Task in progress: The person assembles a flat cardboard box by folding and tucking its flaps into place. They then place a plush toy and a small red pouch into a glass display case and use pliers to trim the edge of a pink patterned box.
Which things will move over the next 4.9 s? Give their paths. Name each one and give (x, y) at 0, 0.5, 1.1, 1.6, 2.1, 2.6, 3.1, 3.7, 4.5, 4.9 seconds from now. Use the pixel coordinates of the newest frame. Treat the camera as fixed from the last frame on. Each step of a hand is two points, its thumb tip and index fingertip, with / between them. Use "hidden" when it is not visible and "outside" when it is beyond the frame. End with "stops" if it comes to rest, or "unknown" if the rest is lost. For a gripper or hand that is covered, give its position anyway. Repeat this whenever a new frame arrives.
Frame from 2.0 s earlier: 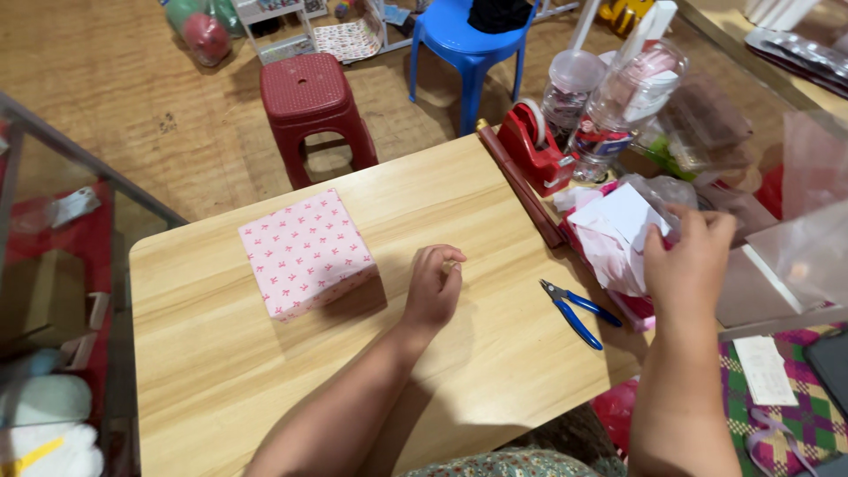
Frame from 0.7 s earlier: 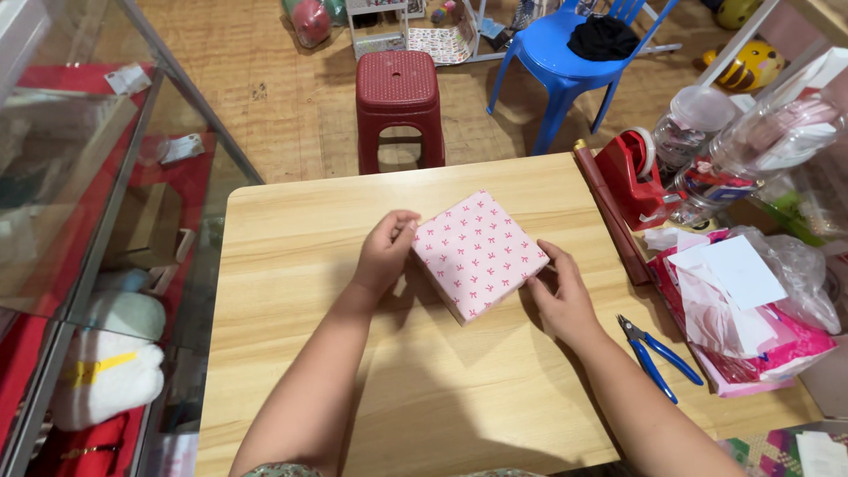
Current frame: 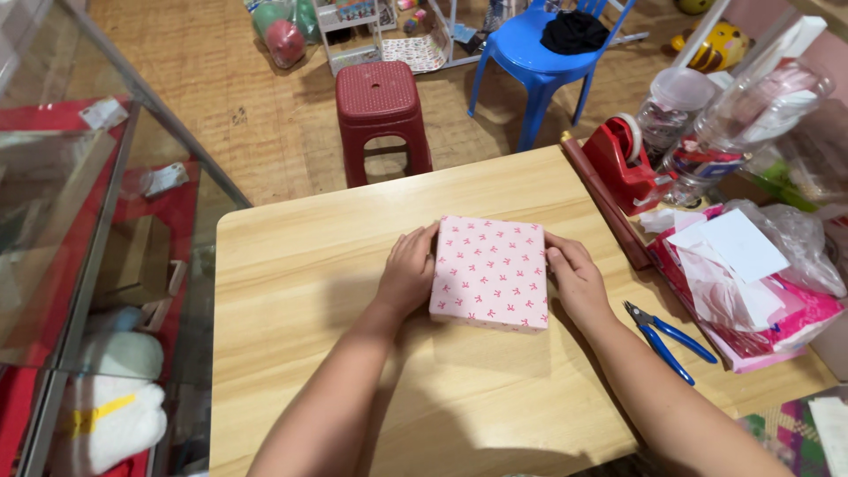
pink bow-patterned box: (490, 273) (525, 254) (514, 306) (479, 233) (479, 238) (481, 245) (478, 243) (479, 239) (482, 241) (484, 245)
blue-handled cutting pliers: (665, 338) (665, 338) (665, 338) (665, 338) (665, 338) (641, 328) (613, 305) (590, 246) (570, 259) (567, 261)
left hand: (427, 253)/(434, 223) (464, 263)/(458, 209) (474, 296)/(469, 252) (459, 267)/(422, 225) (453, 271)/(424, 224) (455, 277)/(429, 229) stops
right hand: (551, 251)/(542, 235) (569, 231)/(547, 223) (558, 237)/(515, 246) (537, 268)/(586, 214) (544, 285)/(551, 236) (634, 367)/(639, 312) (616, 340)/(597, 291) (561, 262)/(581, 228) (563, 276)/(570, 241) (558, 278)/(565, 243)

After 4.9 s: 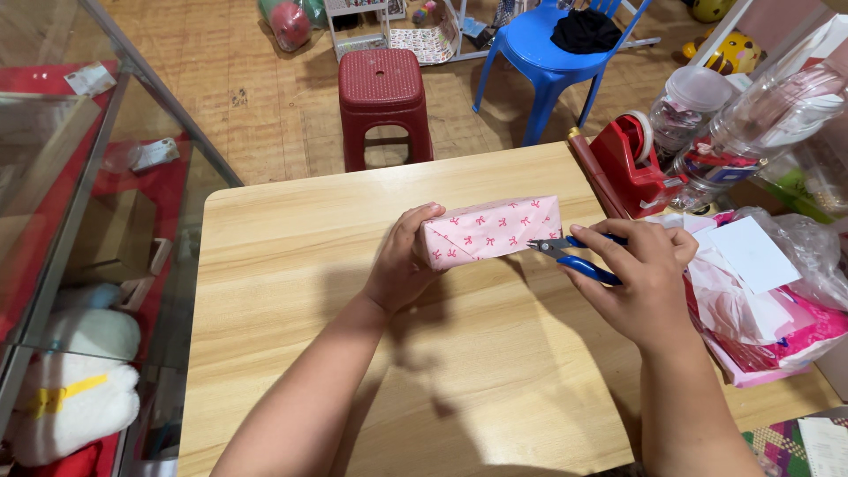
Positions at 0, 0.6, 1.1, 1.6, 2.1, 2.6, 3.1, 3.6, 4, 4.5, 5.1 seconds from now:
pink bow-patterned box: (490, 232) (490, 232) (492, 235) (492, 236) (493, 235) (492, 235) (493, 235) (474, 209) (480, 217) (487, 224) (488, 226)
blue-handled cutting pliers: (576, 254) (576, 255) (580, 256) (580, 258) (579, 258) (578, 261) (576, 263) (554, 277) (578, 251) stops
left hand: (458, 261)/(438, 209) (459, 261)/(439, 208) (459, 263)/(441, 210) (459, 261)/(443, 213) (461, 262)/(442, 210) (461, 262)/(442, 210) (460, 262)/(441, 210) (447, 243)/(414, 187) (450, 250)/(423, 195) (454, 257)/(432, 203) (455, 258)/(436, 206)
right hand: (567, 270)/(578, 232) (568, 272)/(578, 235) (574, 274)/(580, 235) (575, 277)/(579, 240) (577, 274)/(580, 241) (579, 277)/(579, 241) (579, 280)/(577, 245) (561, 292)/(554, 258) (570, 268)/(581, 232) stops

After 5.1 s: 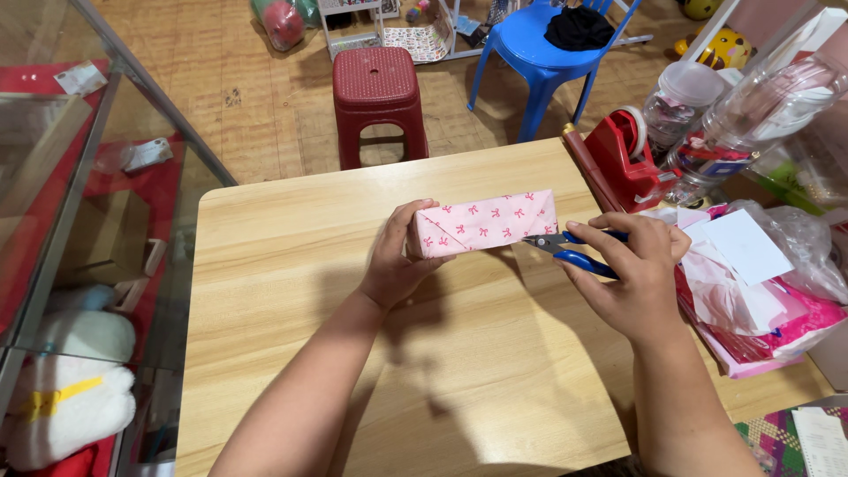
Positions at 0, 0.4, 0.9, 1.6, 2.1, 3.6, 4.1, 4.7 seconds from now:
pink bow-patterned box: (484, 224) (484, 223) (484, 225) (483, 223) (483, 222) (496, 211) (508, 211) (527, 202)
blue-handled cutting pliers: (571, 248) (568, 252) (568, 256) (566, 258) (567, 258) (498, 280) (560, 249) (598, 233)
left hand: (451, 256)/(431, 204) (450, 256)/(431, 203) (451, 256)/(433, 203) (450, 254)/(430, 202) (450, 255)/(429, 201) (466, 250)/(436, 195) (468, 251)/(438, 195) (500, 224)/(522, 164)
right hand: (565, 267)/(574, 229) (566, 266)/(572, 234) (571, 270)/(572, 237) (571, 273)/(570, 240) (576, 273)/(573, 241) (488, 295)/(484, 275) (548, 260)/(562, 223) (586, 242)/(607, 210)

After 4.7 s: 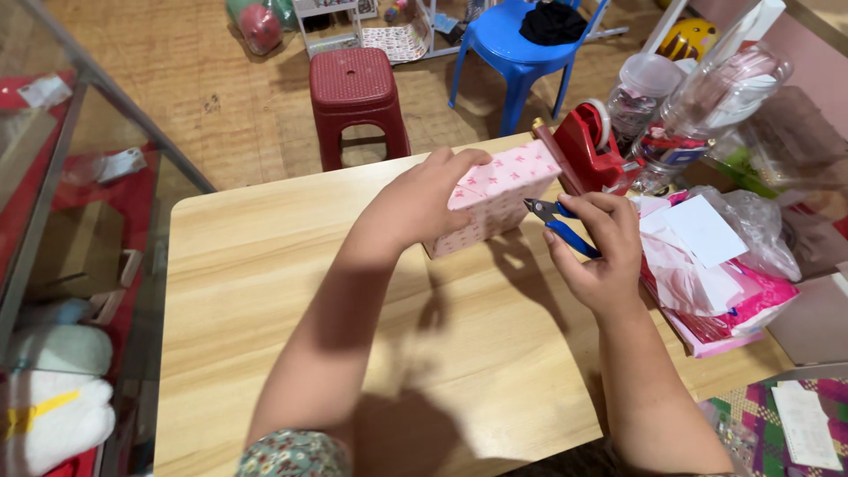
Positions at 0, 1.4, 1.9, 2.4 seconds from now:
pink bow-patterned box: (493, 196) (523, 195) stops
blue-handled cutting pliers: (559, 223) (617, 196) (599, 213) (581, 216)
left hand: (469, 218)/(486, 160) (489, 224)/(515, 181) (490, 236)/(519, 184) (491, 232)/(519, 184)
right hand: (549, 232)/(565, 200) (633, 205)/(662, 166) (611, 223)/(648, 187) (583, 231)/(627, 187)

